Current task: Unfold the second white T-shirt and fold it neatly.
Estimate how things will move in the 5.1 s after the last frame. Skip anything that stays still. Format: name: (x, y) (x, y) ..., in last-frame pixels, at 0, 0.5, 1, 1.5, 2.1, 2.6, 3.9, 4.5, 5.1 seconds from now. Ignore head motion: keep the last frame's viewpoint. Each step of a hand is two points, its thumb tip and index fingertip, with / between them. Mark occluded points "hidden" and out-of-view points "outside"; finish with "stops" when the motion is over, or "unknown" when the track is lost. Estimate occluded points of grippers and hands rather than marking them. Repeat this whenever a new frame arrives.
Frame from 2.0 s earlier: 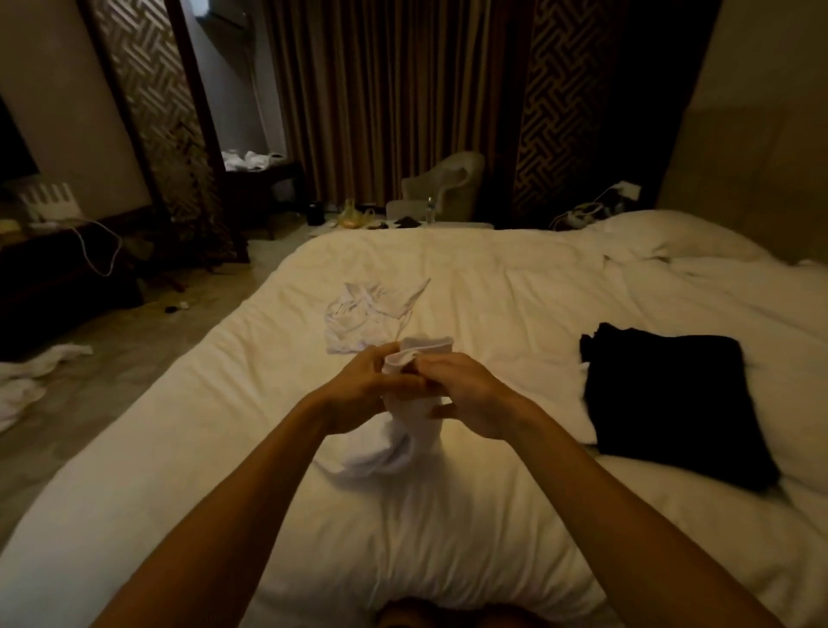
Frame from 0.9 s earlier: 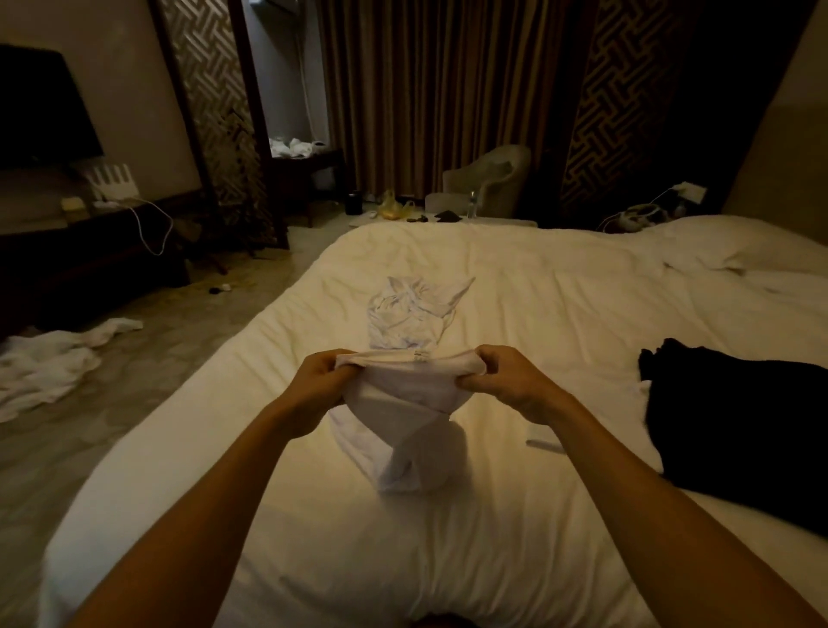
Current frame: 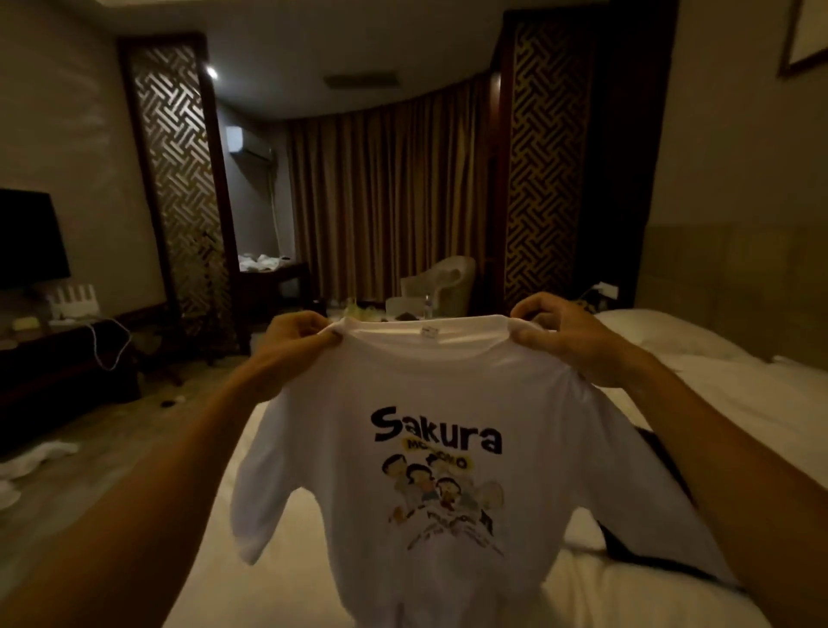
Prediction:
white Sakura Momoko T-shirt: (433, 505) (454, 582) (437, 617) (424, 552) (425, 537) (418, 535) (424, 527) (436, 520) (436, 520)
left hand: (343, 329)/(340, 334) (356, 404)/(354, 413) (369, 468)/(360, 478) (370, 438)/(363, 444) (388, 440)/(379, 428) (501, 475)/(497, 477) (562, 453)/(553, 465) (438, 455)/(434, 454) (297, 516)/(288, 525)
right hand: (511, 335)/(511, 321) (524, 395)/(528, 390) (469, 457)/(473, 455) (445, 432)/(447, 430) (479, 431)/(482, 424) (532, 474)/(550, 480) (559, 434)/(558, 433) (482, 445)/(482, 435) (336, 523)/(329, 509)

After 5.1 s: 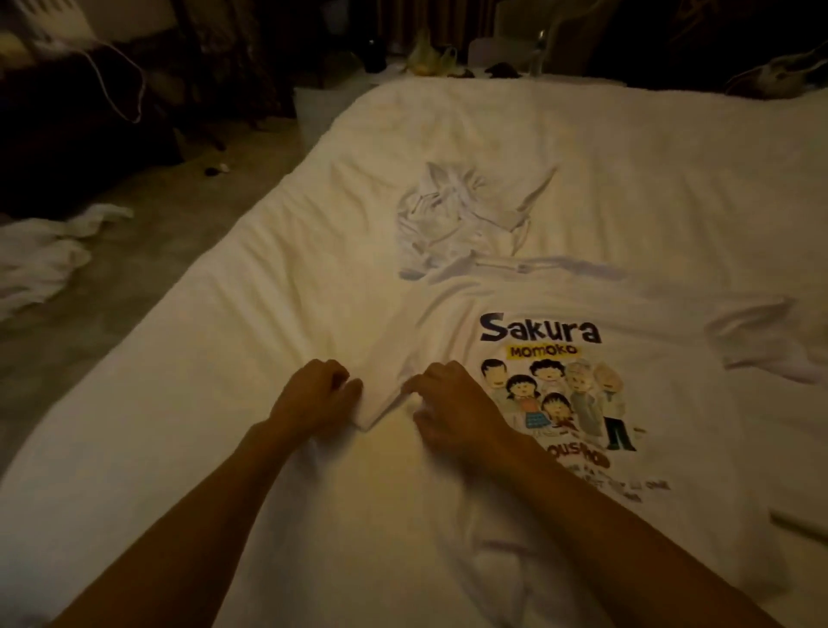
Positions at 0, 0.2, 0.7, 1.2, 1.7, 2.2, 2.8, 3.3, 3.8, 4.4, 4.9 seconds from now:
white Sakura Momoko T-shirt: (569, 421) (566, 422) (558, 418) (559, 420) (561, 415) (551, 417) (531, 408) (554, 410) (557, 410) (558, 431) (603, 468)
left hand: (355, 382)/(343, 388) (356, 377)/(353, 386) (351, 380)/(377, 379) (410, 402)/(390, 383) (331, 334)/(335, 328) (299, 343)/(310, 331) (303, 314)/(302, 293) (350, 335)/(336, 306) (380, 364)/(362, 324) (532, 594)/(463, 626) (533, 560)/(524, 562)
right hand: (416, 411)/(404, 386) (378, 417)/(373, 397) (349, 427)/(362, 385) (402, 373)/(393, 361) (426, 352)/(426, 353) (342, 396)/(344, 400) (293, 369)/(299, 365) (367, 340)/(391, 305) (410, 366)/(438, 315) (753, 582)/(787, 546) (734, 608)/(766, 598)

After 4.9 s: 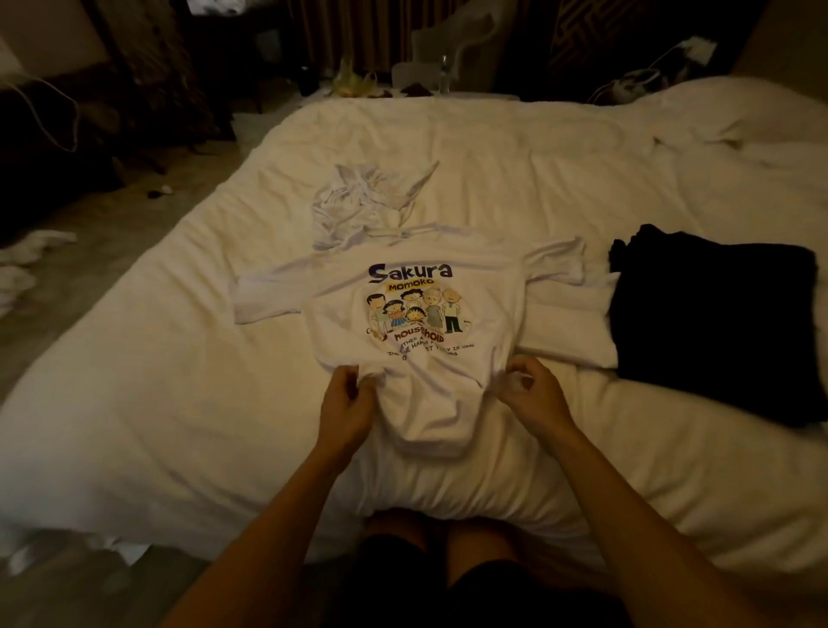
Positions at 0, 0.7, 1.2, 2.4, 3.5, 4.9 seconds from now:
white Sakura Momoko T-shirt: (417, 324) (413, 338) (413, 356) (415, 388) (402, 366) (369, 329)
left hand: (372, 375)/(370, 381) (324, 401)/(319, 425) (274, 460)/(276, 468) (264, 518)/(258, 502) (238, 415)/(227, 402) (220, 274)/(219, 275)
right hand: (489, 387)/(503, 378) (522, 395)/(528, 412) (570, 444)/(574, 444) (622, 488)/(624, 484) (409, 401)/(411, 383) (220, 310)/(227, 312)

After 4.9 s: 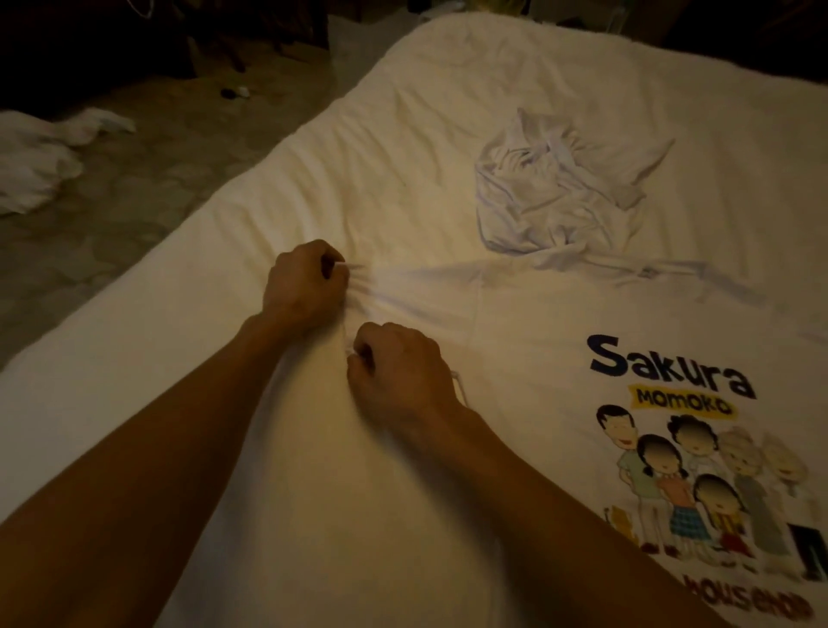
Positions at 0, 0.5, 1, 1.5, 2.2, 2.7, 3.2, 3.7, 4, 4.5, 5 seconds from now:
white Sakura Momoko T-shirt: (692, 518) (744, 532) (707, 531) (723, 536) (741, 538) (742, 475) outside (696, 529) stops
left hand: (342, 261)/(338, 259) (515, 216)/(512, 218) (572, 312)/(537, 291) (603, 323)/(571, 277) outside outside outside (805, 346)/(767, 316) (763, 367)/(737, 317) (812, 416)/(765, 345) outside
right hand: (350, 347)/(357, 349) (569, 315)/(576, 326) (603, 386)/(596, 363) (652, 368)/(642, 344) outside outside outside outside (784, 371)/(796, 340) outside outside

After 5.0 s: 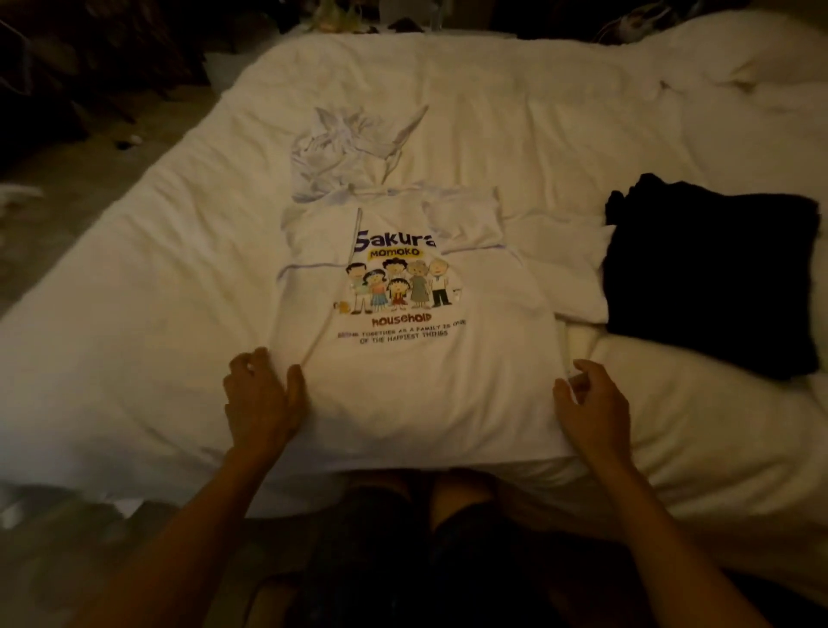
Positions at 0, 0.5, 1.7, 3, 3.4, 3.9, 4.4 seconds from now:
white Sakura Momoko T-shirt: (404, 311) (403, 315) (402, 367) (410, 292) (415, 284) (411, 268) (407, 256)
left hand: (294, 372)/(262, 362) (263, 461)/(266, 477) (170, 493)/(184, 480) (267, 223)/(267, 232) (285, 199)/(282, 205) (284, 241)/(276, 259) (281, 302)/(272, 324)
right hand: (559, 383)/(574, 365) (590, 440)/(582, 445) (661, 489)/(665, 476) (539, 209)/(539, 213) (513, 188)/(515, 194) (514, 223)/(527, 221) (537, 284)/(541, 297)

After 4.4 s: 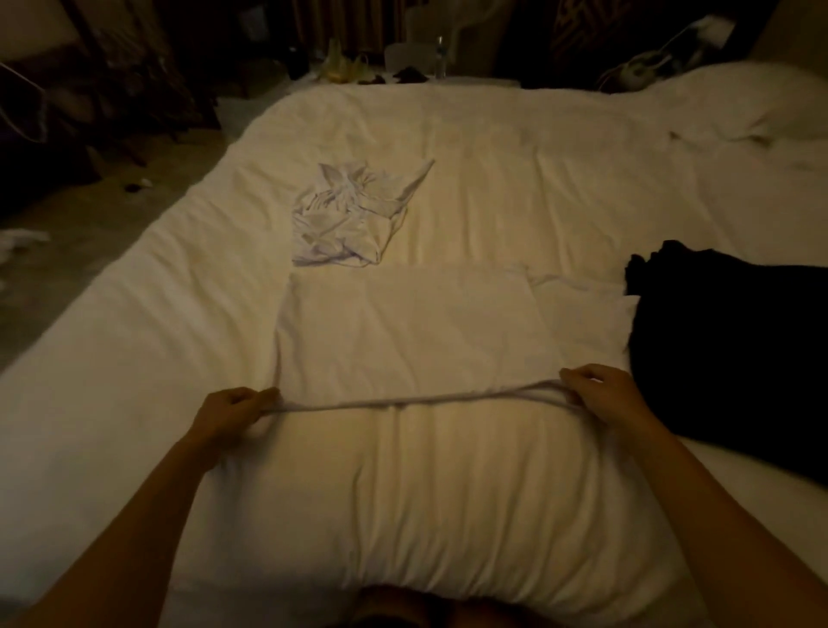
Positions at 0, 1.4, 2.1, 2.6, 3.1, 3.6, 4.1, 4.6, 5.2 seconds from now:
white Sakura Momoko T-shirt: (414, 334) (415, 423) (417, 449) (417, 449) (418, 440) (436, 449) (478, 438) (496, 443) (502, 425)
left hand: (275, 392)/(264, 416) (227, 520)/(226, 524) (221, 512)/(215, 518) (247, 397)/(233, 426) (272, 372)/(263, 385) (324, 329)/(299, 349) (485, 315)/(473, 330) (544, 321)/(532, 341) (458, 452)/(399, 452)
right hand: (560, 372)/(565, 388) (619, 487)/(628, 489) (588, 518)/(596, 504) (266, 560)/(276, 544) (235, 554)/(249, 565) (351, 530)/(357, 516) (561, 520)/(563, 507) (592, 529)/(622, 499) (609, 502)/(600, 493)

